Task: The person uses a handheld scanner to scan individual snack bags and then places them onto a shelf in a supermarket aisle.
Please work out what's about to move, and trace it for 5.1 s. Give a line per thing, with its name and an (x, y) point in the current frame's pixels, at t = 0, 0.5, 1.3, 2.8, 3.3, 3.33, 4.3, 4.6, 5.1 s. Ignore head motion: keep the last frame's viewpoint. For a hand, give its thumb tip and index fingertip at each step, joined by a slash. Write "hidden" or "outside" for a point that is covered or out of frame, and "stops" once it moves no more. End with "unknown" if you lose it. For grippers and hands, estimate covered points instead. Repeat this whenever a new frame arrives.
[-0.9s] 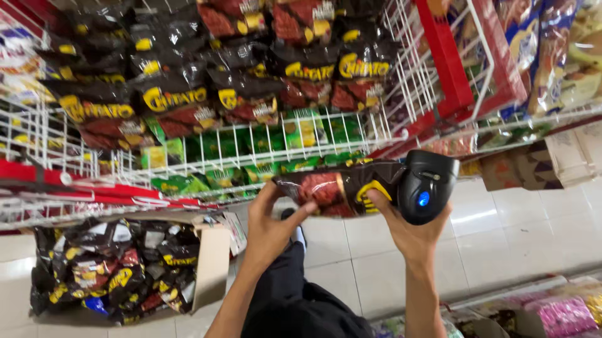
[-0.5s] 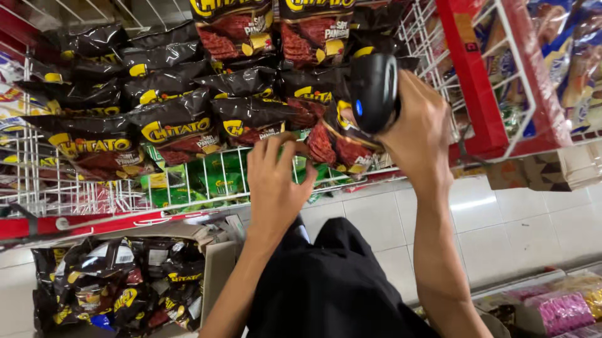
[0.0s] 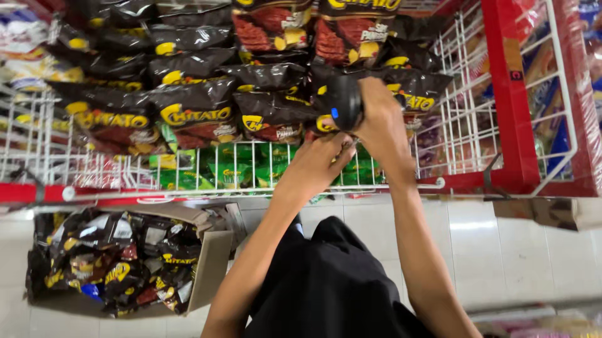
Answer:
black handheld barcode scanner: (344, 101) (348, 110) outside (301, 296) (350, 304) (353, 305) (490, 246) (486, 237) (416, 181)
dark brown Chitato chip bag: (329, 115) (299, 168) hidden hidden (363, 185) stops
dark brown Chitato chip bag: hidden hidden (161, 284) (263, 244) (295, 220) (297, 221) (387, 222) (383, 178) (349, 135)
dark brown Chitato chip bag: (270, 117) (270, 117) (270, 117) (270, 117) (270, 117) (270, 117) (270, 117) (268, 123) (281, 110)
left hand: (353, 155)/(346, 149) (338, 172)/(329, 166) (154, 296)/(139, 297) (255, 275)/(252, 251) (311, 260)/(294, 233) (313, 261)/(295, 233) (317, 226)/(316, 207) (276, 154)/(242, 126) (270, 120)/(243, 99)
right hand: (326, 121)/(354, 95) (318, 121)/(347, 97) outside (275, 298)/(287, 300) (338, 319)/(346, 317) (341, 320)/(349, 317) (431, 260)/(453, 235) (422, 235)/(453, 233) (407, 189)/(433, 148)

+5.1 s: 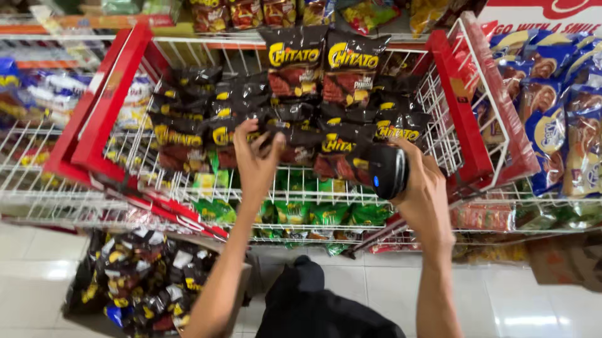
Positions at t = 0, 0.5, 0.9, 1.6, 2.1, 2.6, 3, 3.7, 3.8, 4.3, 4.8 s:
black handheld barcode scanner: (387, 171) (397, 183) (398, 186) (397, 192) (367, 187) (340, 275) (273, 303) (211, 312) (213, 314) (147, 314) (166, 329)
dark brown Chitato chip bag: (343, 155) (353, 193) (355, 195) (337, 192) (336, 163) (336, 163) (336, 163) (336, 163) (336, 163) hidden hidden
dark brown Chitato chip bag: hidden hidden hidden hidden hidden hidden hidden (138, 279) (125, 278) (98, 312) (140, 300)
dark brown Chitato chip bag: (293, 146) (282, 151) stops
left hand: (282, 139)/(264, 126) (312, 183)/(315, 156) (357, 211)/(367, 187) (363, 231)/(369, 220) (352, 215)/(354, 197) (324, 321)/(303, 301) outside/(248, 330) (141, 289)/(121, 267) (131, 292)/(105, 271) (96, 317)/(82, 293) (101, 308)/(102, 286)
right hand: (383, 180)/(393, 143) (407, 203)/(416, 176) (406, 210)/(415, 179) (395, 209)/(411, 182) (376, 192)/(379, 177) (330, 282)/(332, 276) (271, 321)/(267, 316) (193, 317)/(192, 321) (194, 317)/(193, 324) (117, 337)/(143, 310) (134, 323)/(154, 318)

